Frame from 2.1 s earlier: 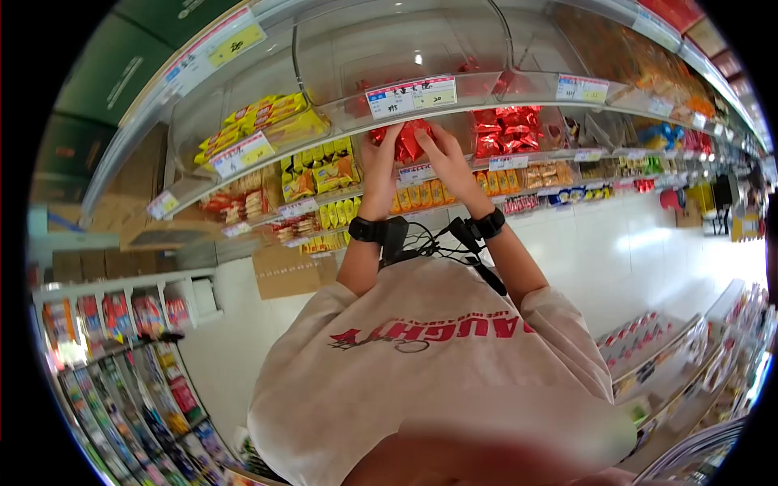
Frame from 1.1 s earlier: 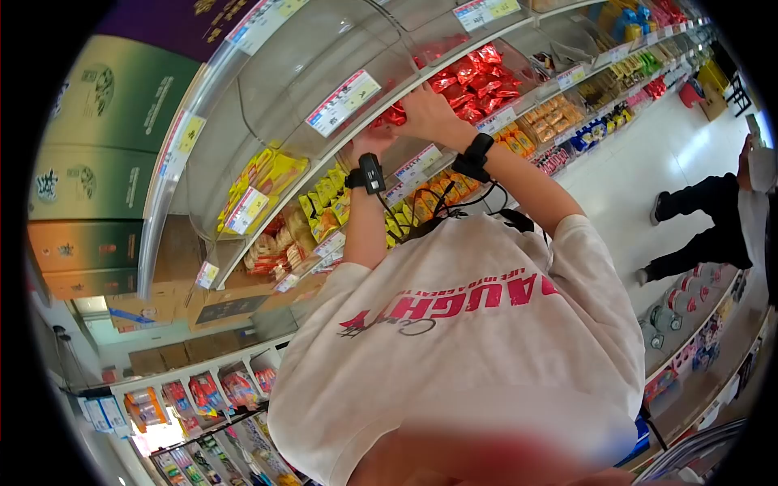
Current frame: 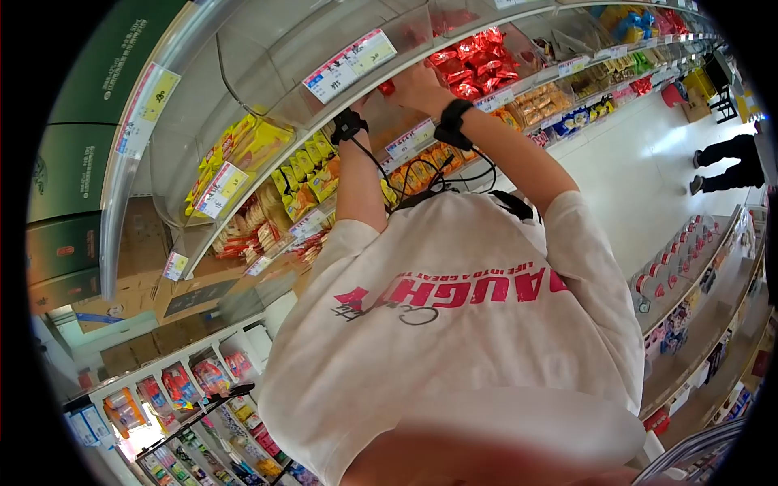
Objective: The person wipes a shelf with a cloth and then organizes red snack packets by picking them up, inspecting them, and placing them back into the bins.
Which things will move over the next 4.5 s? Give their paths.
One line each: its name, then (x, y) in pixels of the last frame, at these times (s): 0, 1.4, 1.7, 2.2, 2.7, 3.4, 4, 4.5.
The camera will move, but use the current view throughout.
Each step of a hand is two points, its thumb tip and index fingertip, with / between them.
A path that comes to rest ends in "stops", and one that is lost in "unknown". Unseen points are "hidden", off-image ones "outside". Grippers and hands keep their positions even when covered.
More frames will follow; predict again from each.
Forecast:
left hand: (377, 70)/(366, 65) (348, 81)/(359, 78) (358, 78)/(369, 76) (354, 71)/(369, 72) (381, 85)/(389, 84) (407, 114)/(421, 111) (441, 89)/(451, 89) (459, 87)/(470, 91)
right hand: (387, 97)/(389, 66) (369, 82)/(377, 57) (368, 79)/(376, 59) (366, 77)/(371, 62) (370, 81)/(373, 69) (441, 89)/(434, 80) (458, 83)/(459, 56) (496, 75)/(490, 58)

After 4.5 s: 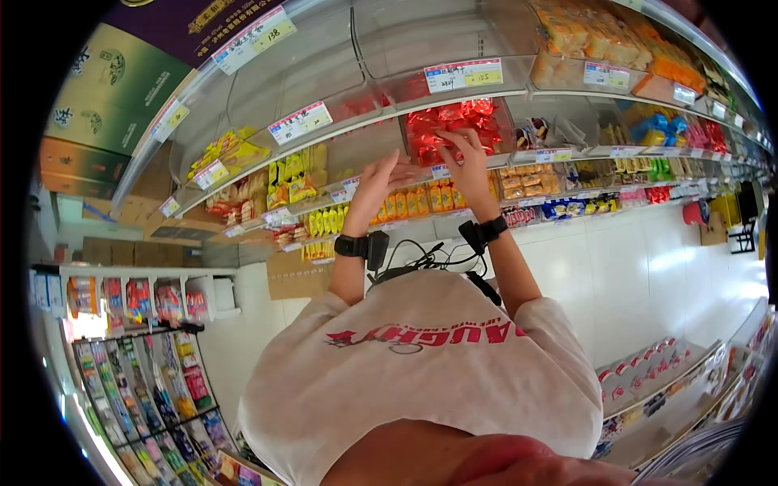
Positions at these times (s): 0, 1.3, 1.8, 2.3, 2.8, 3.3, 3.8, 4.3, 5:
red snack packet: (452, 137) (374, 134) (378, 123) hidden hidden hidden hidden hidden hidden
left hand: (397, 154)/(411, 158) (369, 121)/(376, 115) (378, 89)/(389, 92) (384, 96)/(391, 99) (363, 99)/(369, 96) (374, 102)/(384, 102) (354, 107)/(363, 103) (366, 150)/(371, 147) (389, 125)/(392, 113)
right hand: (442, 149)/(440, 132) (374, 140)/(382, 136) (379, 130)/(379, 125) (372, 116)/(378, 116) (367, 105)/(367, 108) (375, 109)/(374, 113) (365, 114)/(372, 110) (371, 123)/(370, 102) (425, 164)/(411, 158)

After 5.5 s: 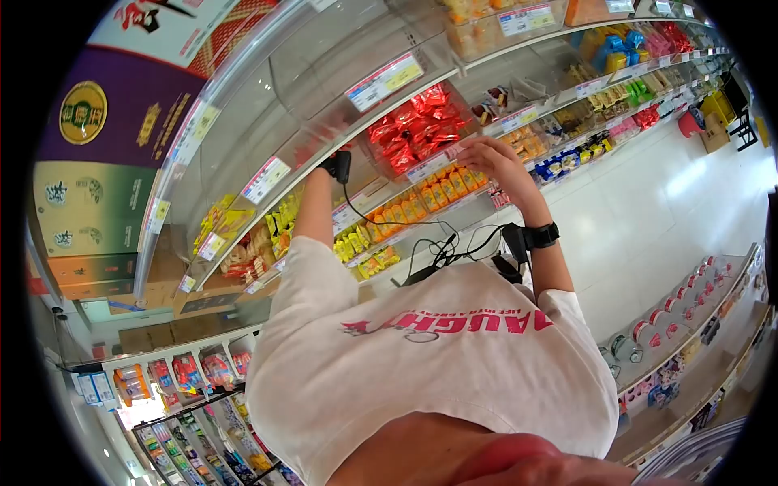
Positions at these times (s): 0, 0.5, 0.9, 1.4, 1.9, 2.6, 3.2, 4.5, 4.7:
bunch of red snack packets: hidden hidden (405, 147) (384, 168) (360, 193) (342, 195) (373, 194) (347, 191) (348, 189)
left hand: (332, 127)/(332, 123) (341, 174)/(342, 166) (341, 200)/(348, 192) (363, 187)/(356, 168) (357, 190)/(363, 180) (322, 185)/(344, 174) (361, 175)/(377, 166) (335, 179)/(345, 170) (347, 178)/(351, 168)
right hand: (478, 145)/(462, 145) (419, 145)/(414, 139) (402, 157)/(399, 140) (397, 157)/(398, 153) (412, 122)/(414, 116) (416, 119)/(420, 103) (375, 182)/(373, 165) (370, 192)/(356, 175) (374, 199)/(359, 183)

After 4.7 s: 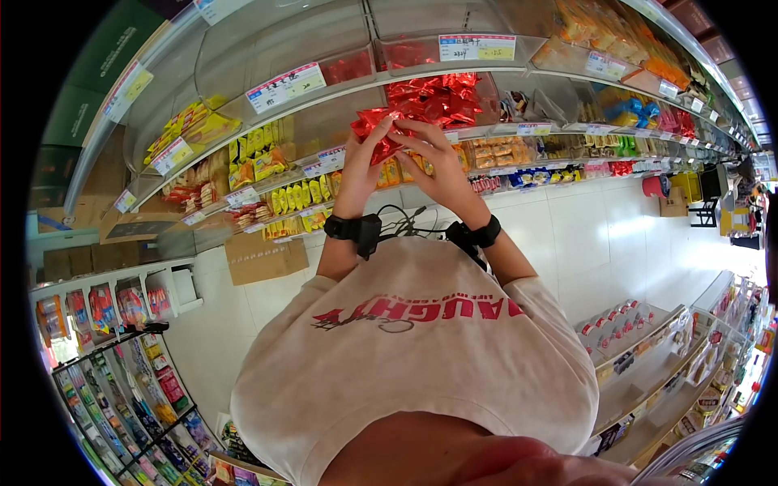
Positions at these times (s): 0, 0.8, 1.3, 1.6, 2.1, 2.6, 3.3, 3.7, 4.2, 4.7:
bunch of red snack packets: (377, 134) (336, 147) (354, 134) (381, 132) (362, 141) (327, 159) (291, 196) (324, 191) (306, 165) (293, 142)
red snack packet: hidden (456, 93) (377, 124) (400, 122) hidden hidden hidden hidden hidden hidden
left hand: (381, 121)/(382, 112) (337, 140)/(333, 129) (365, 128)/(357, 119) (378, 125)/(371, 117) (371, 135)/(361, 124) (338, 164)/(335, 152) (301, 201)/(283, 178) (343, 191)/(309, 176) (320, 167)/(300, 148) (298, 151)/(296, 134)
right hand: (404, 154)/(396, 132) (451, 111)/(467, 100) (392, 139)/(397, 119) (410, 135)/(417, 109) (387, 148)/(390, 120) (342, 177)/(337, 150) (314, 195)/(301, 174) (352, 184)/(335, 177) (332, 162)/(320, 148) (311, 149)/(312, 131)

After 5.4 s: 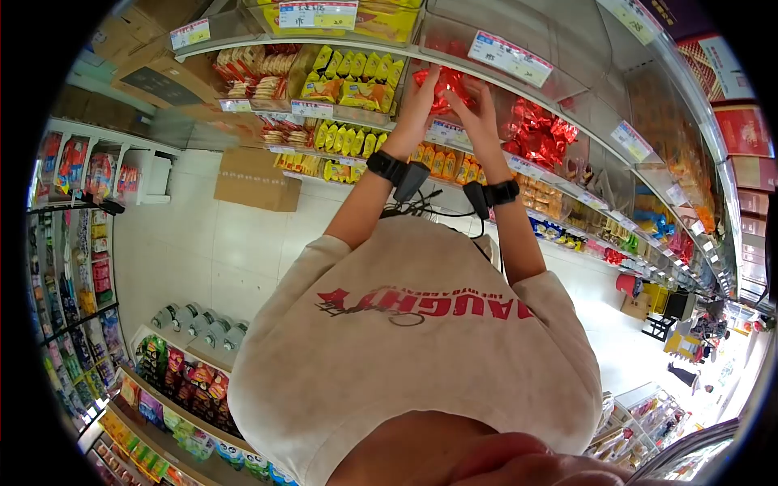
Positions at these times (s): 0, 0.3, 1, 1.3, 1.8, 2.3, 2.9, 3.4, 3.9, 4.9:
bunch of red snack packets: (445, 89) (446, 86) (447, 81) (438, 72) (438, 70) (433, 73) (431, 76) (427, 77) (441, 80) (445, 82)
left hand: (433, 68)/(440, 67) (440, 61)/(443, 58) (447, 71)/(436, 68) (457, 72)/(439, 95) (456, 79)/(435, 75) (454, 87)/(443, 78) (455, 90)/(448, 87) (463, 89)/(461, 74) (472, 97)/(457, 79) (531, 155)/(532, 135)
right hand: (450, 95)/(462, 82) (455, 83)/(461, 75) (452, 81)/(456, 75) (442, 95)/(450, 78) (439, 91)/(449, 75) (439, 92)/(446, 80) (443, 97)/(451, 83) (457, 93)/(461, 78) (551, 150)/(558, 138) (564, 183)/(565, 165)

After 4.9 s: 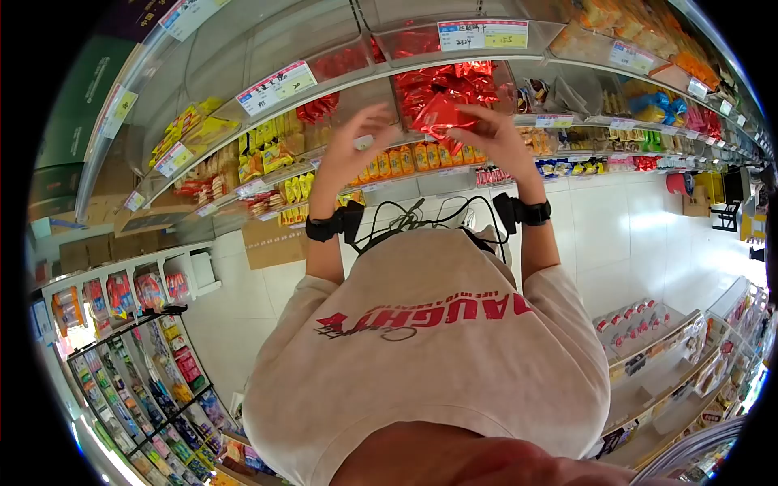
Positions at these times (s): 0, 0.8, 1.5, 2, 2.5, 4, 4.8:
red snack packet: (441, 120) (357, 158) (378, 138) (412, 151) (390, 144) (342, 141) (298, 162)
red snack packet: hidden (427, 97) (452, 127) (421, 136) (388, 134) hidden hidden
left hand: (392, 134)/(388, 111) (354, 150)/(355, 136) (362, 126)/(382, 116) (415, 144)/(420, 126) (394, 142)/(399, 123) (328, 145)/(336, 128) (284, 159)/(296, 144)
right hand: (455, 135)/(454, 111) (422, 97)/(438, 98) (461, 109)/(455, 101) (418, 124)/(421, 114) (464, 73)/(487, 52) (356, 145)/(366, 127) (304, 174)/(320, 147)

